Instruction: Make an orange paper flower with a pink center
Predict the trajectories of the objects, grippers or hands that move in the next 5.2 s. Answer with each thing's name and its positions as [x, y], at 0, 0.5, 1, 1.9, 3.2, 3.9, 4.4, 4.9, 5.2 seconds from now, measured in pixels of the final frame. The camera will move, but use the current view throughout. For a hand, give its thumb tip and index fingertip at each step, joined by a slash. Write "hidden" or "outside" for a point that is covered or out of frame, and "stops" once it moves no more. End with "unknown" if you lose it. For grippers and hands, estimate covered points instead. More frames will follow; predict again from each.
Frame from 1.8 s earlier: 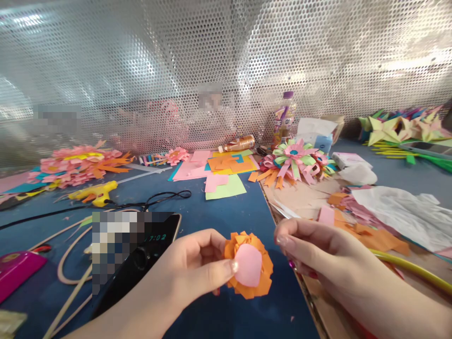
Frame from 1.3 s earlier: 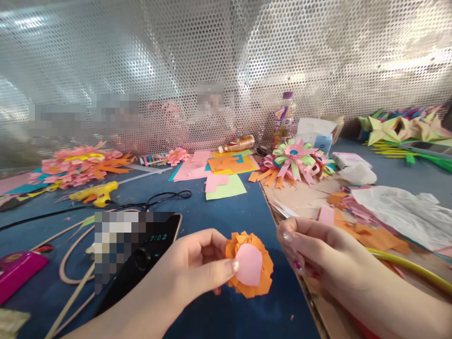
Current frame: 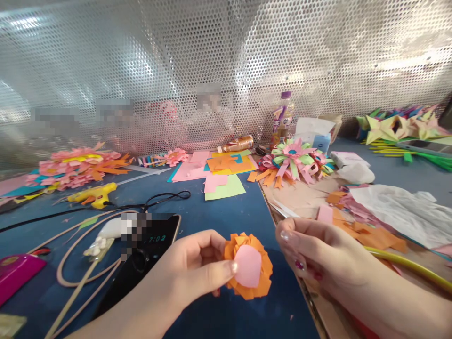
orange paper flower with pink center: [248, 266] [248, 267] [244, 266] [250, 268] [264, 291] [258, 282] [255, 275] [256, 277] [258, 279]
left hand: [242, 261]/[234, 265] [242, 262]/[234, 266] [241, 262]/[235, 262] [236, 262]/[233, 232] [264, 309]/[257, 264] [259, 291]/[255, 262] [258, 290]/[249, 280] [254, 285]/[249, 282] [255, 281]/[248, 283]
right hand: [276, 228]/[290, 248] [276, 233]/[290, 249] [297, 255]/[302, 279] [274, 228]/[267, 220] [257, 284]/[281, 281] [259, 255]/[260, 272] [252, 274]/[254, 267] [255, 272]/[267, 276] [256, 274]/[272, 280]

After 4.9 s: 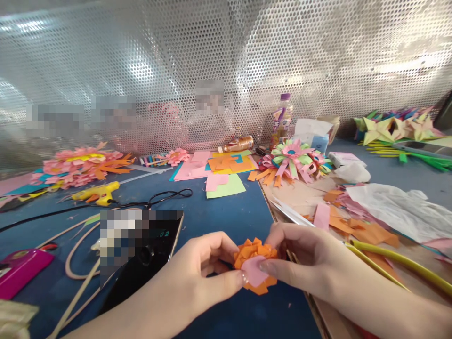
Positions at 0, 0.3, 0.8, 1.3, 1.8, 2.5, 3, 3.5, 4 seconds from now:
right hand: [255, 262]/[266, 267] [256, 264]/[271, 270] [257, 270]/[271, 271] [266, 242]/[268, 260] [266, 249]/[270, 262] [267, 245]/[267, 262] [267, 243]/[270, 261] [268, 244]/[269, 262] [267, 248]/[267, 261]

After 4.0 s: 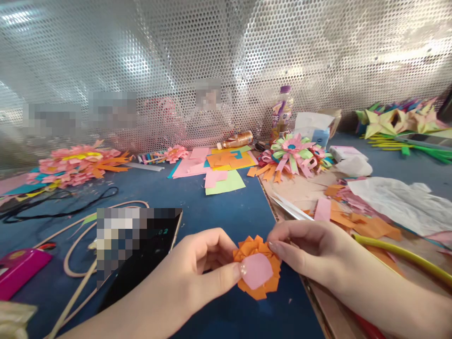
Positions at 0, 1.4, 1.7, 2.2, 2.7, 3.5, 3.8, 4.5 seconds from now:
right hand: [266, 245]/[267, 257] [271, 241]/[269, 259] [268, 244]/[268, 254] [271, 253]/[268, 260] [270, 249]/[271, 254] [273, 242]/[269, 250] [270, 249]/[270, 254] [274, 249]/[269, 254]

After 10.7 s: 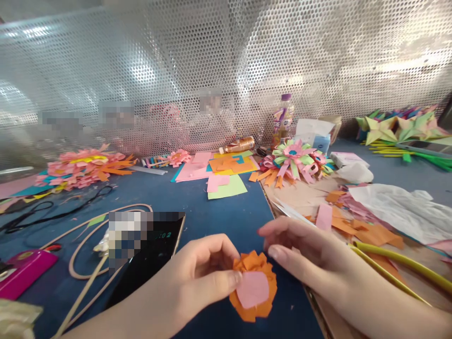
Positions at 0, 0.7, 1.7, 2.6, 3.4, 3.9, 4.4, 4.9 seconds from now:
orange paper flower with pink center: [253, 286] [257, 287] [254, 267] [257, 286] [257, 286] [257, 278] [257, 280] [259, 281]
left hand: [248, 272]/[241, 278] [261, 291]/[251, 286] [254, 281]/[252, 265] [258, 302]/[259, 285] [259, 300]/[259, 288] [266, 292]/[257, 275] [264, 290]/[256, 280] [266, 298]/[257, 283]
right hand: [266, 253]/[263, 247] [257, 273]/[275, 291] [260, 280]/[274, 287] [259, 264]/[266, 275] [260, 270]/[253, 246] [260, 291]/[248, 237] [262, 297]/[246, 239] [262, 294]/[244, 245]

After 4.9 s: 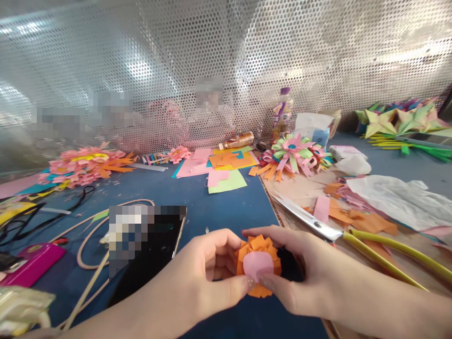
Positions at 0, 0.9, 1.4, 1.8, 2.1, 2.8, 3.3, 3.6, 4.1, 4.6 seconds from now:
orange paper flower with pink center: [258, 266] [257, 266] [258, 268] [258, 267] [257, 268] [253, 261] [254, 261] [253, 257] [238, 232] [244, 242]
left hand: [264, 280]/[256, 267] [262, 280]/[256, 268] [262, 277]/[256, 267] [263, 278]/[257, 267] [264, 281]/[256, 268] [258, 268]/[254, 257] [258, 270]/[253, 261] [254, 266]/[251, 256] [231, 242]/[238, 239] [213, 270]/[248, 251]
right hand: [261, 278]/[244, 234] [263, 277]/[249, 268] [264, 280]/[241, 248] [272, 281]/[253, 276] [268, 275]/[248, 251] [270, 261]/[261, 273] [271, 263]/[265, 277] [272, 261]/[266, 274] [289, 210]/[292, 218] [287, 236]/[256, 237]

